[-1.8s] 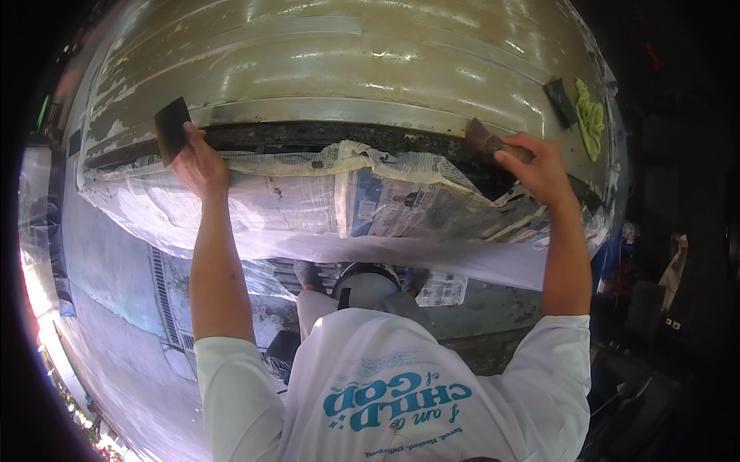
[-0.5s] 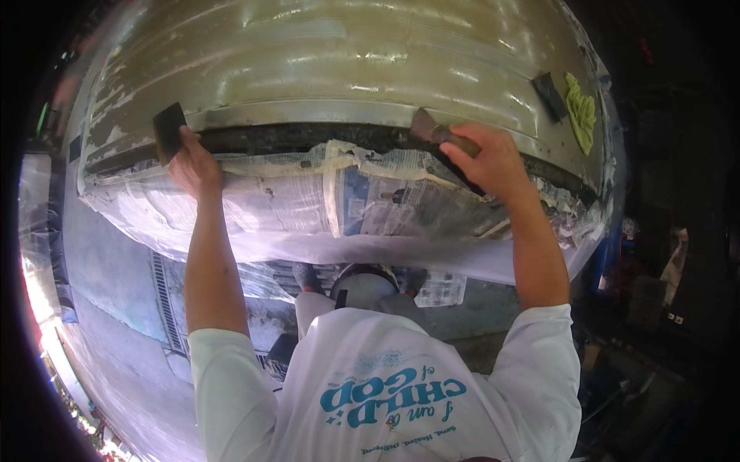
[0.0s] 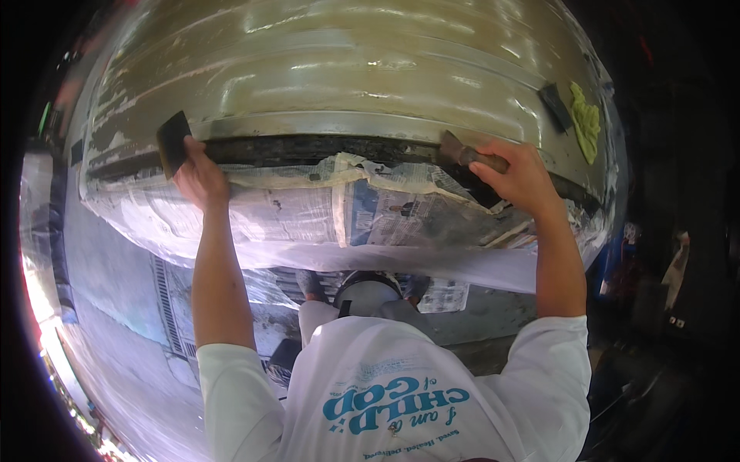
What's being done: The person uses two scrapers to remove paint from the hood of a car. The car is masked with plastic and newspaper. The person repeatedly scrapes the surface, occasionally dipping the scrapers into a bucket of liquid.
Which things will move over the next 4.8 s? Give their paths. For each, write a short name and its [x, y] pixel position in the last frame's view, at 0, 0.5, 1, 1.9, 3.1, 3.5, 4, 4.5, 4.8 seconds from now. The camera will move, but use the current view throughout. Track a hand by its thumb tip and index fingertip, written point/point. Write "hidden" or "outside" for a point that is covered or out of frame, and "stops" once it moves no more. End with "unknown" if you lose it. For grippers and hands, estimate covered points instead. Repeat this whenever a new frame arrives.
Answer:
wooden-handled metal scraper: [467, 155] [460, 149] [459, 147] [460, 152] [435, 145] [450, 150] [380, 138] [480, 143] [473, 155]
flat black scraper with yellow edge: [175, 143] [178, 142] [178, 137] [180, 141] [177, 141] [179, 142] [187, 139] stops
left hand: [188, 136]/[199, 145] [189, 135]/[201, 146] [195, 134]/[202, 140] [194, 133]/[203, 136] [190, 134]/[202, 144] [192, 133]/[201, 139] [198, 133]/[205, 137] [201, 134]/[190, 122] [199, 135]/[190, 122]
right hand: [465, 163]/[468, 144] [469, 163]/[475, 148] [466, 166]/[474, 151] [462, 166]/[472, 152] [441, 160]/[449, 149] [454, 160]/[460, 145] [389, 156]/[400, 140] [487, 145]/[500, 126] [392, 177]/[400, 142]

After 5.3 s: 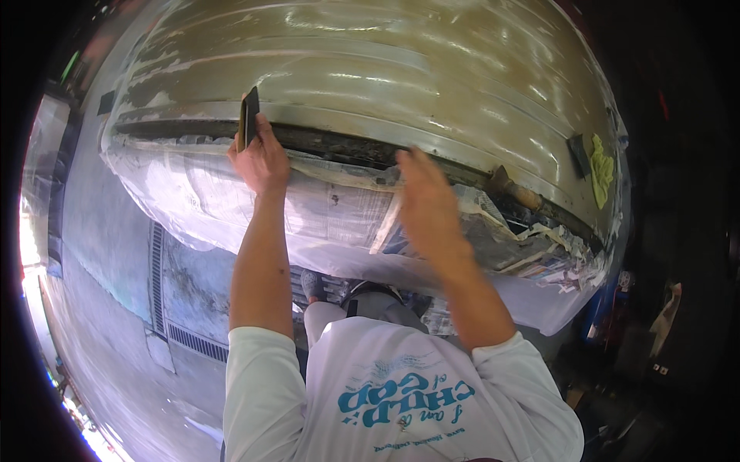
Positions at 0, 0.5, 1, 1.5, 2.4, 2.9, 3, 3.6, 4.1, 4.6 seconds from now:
flat black scraper with yellow edge: [249, 118] [253, 116] [258, 117] [357, 93] [350, 74] [211, 155] [167, 230] [160, 304] [248, 112] [273, 96]
left hand: [262, 117]/[249, 102] [264, 114]/[261, 108] [269, 115]/[255, 97] [353, 121]/[345, 99] [353, 106]/[354, 117] [230, 176]/[240, 185] [188, 253]/[190, 243] [174, 302]/[175, 301] [260, 110]/[261, 105] [288, 121]/[268, 94]
right hand: [410, 184]/[404, 151] [382, 179]/[378, 148] [368, 159]/[367, 134] [356, 156]/[361, 143] [355, 142]/[356, 128] [255, 198]/[244, 192] [205, 268]/[193, 261] [335, 215]/[330, 196] [369, 173]/[372, 142] [359, 160]/[325, 143]

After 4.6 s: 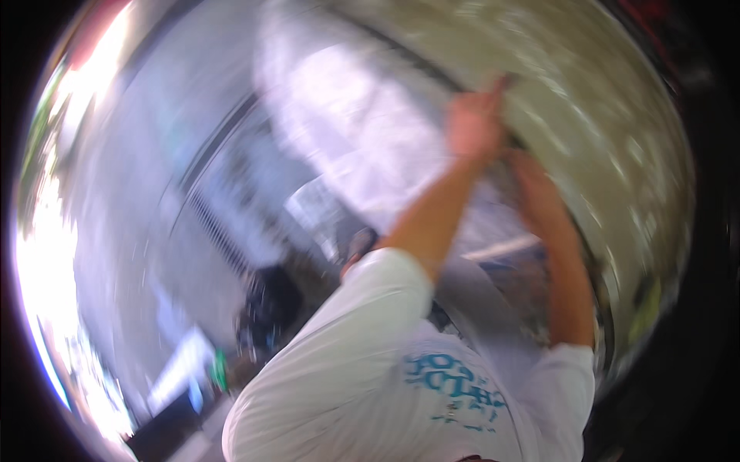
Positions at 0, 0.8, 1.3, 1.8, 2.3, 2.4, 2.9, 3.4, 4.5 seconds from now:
wooden-handled metal scraper: [601, 285] [601, 285] [598, 286] [595, 286] [587, 255] [582, 249] stops
flat black scraper with yellow edge: [502, 90] [498, 94] [477, 87] [468, 80] [466, 79] [463, 80] [465, 78] stops
left hand: [499, 117]/[499, 86] [502, 104]/[493, 84] [494, 97]/[481, 100] [484, 93]/[473, 103] [482, 94]/[473, 107] [481, 92]/[472, 105] [481, 90]/[470, 106] [488, 93]/[473, 113] [486, 94]/[474, 106]
right hand: [524, 187]/[511, 155] [547, 149]/[542, 138] [606, 249]/[612, 238] [596, 301]/[606, 291] [584, 277]/[591, 261] [581, 271]/[588, 254] [581, 273]/[591, 256] [580, 277]/[589, 263] [576, 268]/[586, 254]

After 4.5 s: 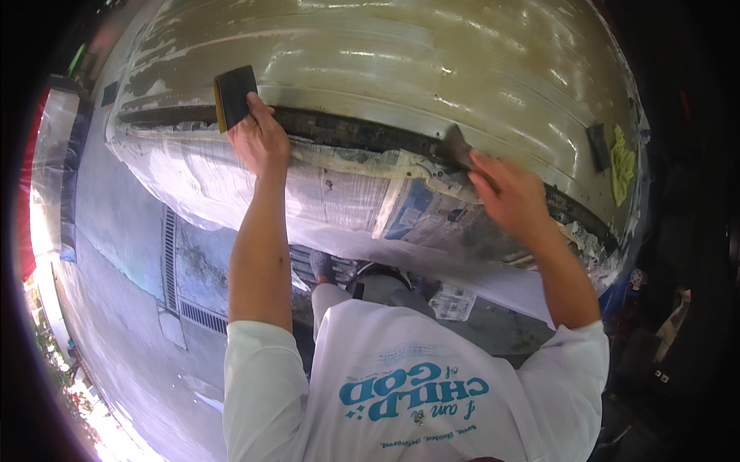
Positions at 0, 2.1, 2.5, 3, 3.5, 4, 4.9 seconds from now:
wooden-handled metal scraper: [466, 157] [447, 157] [443, 150] [445, 150] [443, 146] [434, 146] [444, 144]
flat black scraper with yellow edge: [236, 98] [238, 99] [243, 96] [245, 91] stops
left hand: [253, 97]/[265, 110] [258, 102]/[274, 121] [259, 96]/[267, 107] [259, 93]/[267, 103] [260, 91]/[260, 95] stops
right hand: [473, 183]/[474, 160] [447, 171]/[445, 150] [456, 169]/[456, 148] [454, 169]/[456, 146] [452, 171]/[454, 148] [445, 163]/[444, 142] [451, 166]/[453, 144]

